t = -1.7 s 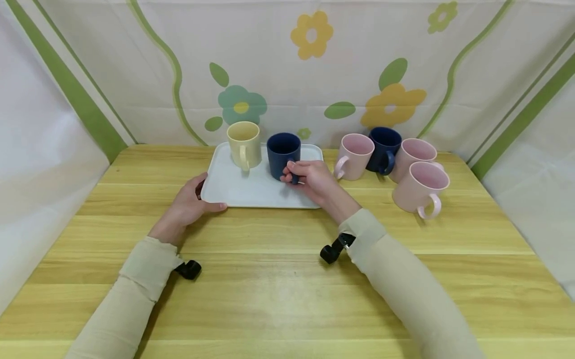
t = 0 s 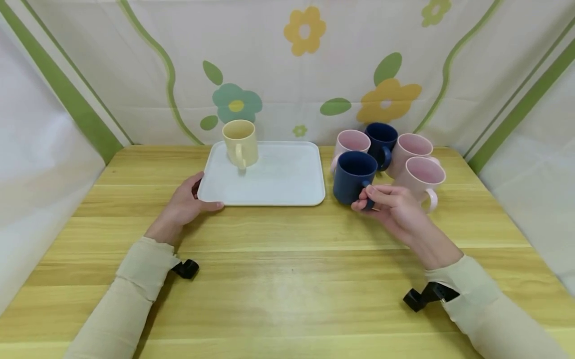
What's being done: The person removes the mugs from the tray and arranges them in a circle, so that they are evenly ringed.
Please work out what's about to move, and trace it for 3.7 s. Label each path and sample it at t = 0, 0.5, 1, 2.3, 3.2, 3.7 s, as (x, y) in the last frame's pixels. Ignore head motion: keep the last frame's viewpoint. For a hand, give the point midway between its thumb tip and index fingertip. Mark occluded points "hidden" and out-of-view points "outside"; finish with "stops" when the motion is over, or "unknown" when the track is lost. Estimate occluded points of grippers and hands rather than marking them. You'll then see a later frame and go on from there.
dark blue mug: (354, 177) (366, 180) stops
right hand: (366, 193) (376, 196) (373, 196) (378, 173) (278, 153) (253, 153)

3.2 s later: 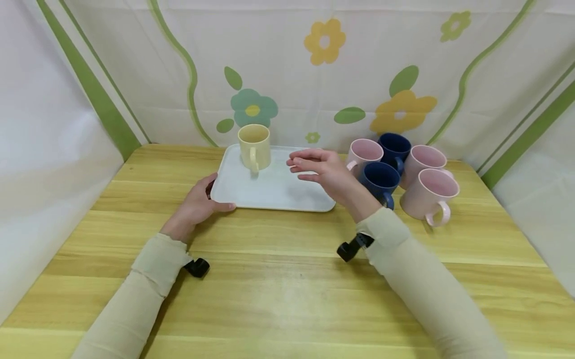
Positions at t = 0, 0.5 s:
right hand: (292, 158) (267, 157)

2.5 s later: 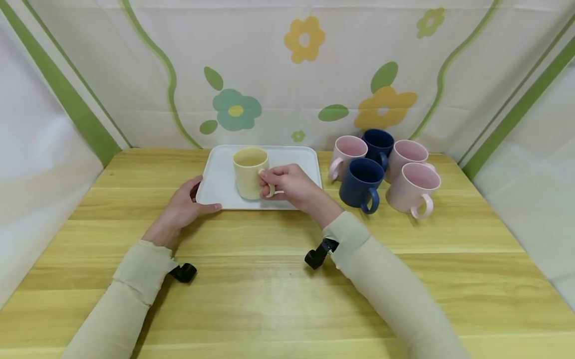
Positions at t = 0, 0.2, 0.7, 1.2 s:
pale yellow mug: (251, 173) (254, 176) (283, 176) (337, 167)
right hand: (259, 179) (264, 183) (296, 186) (355, 188)

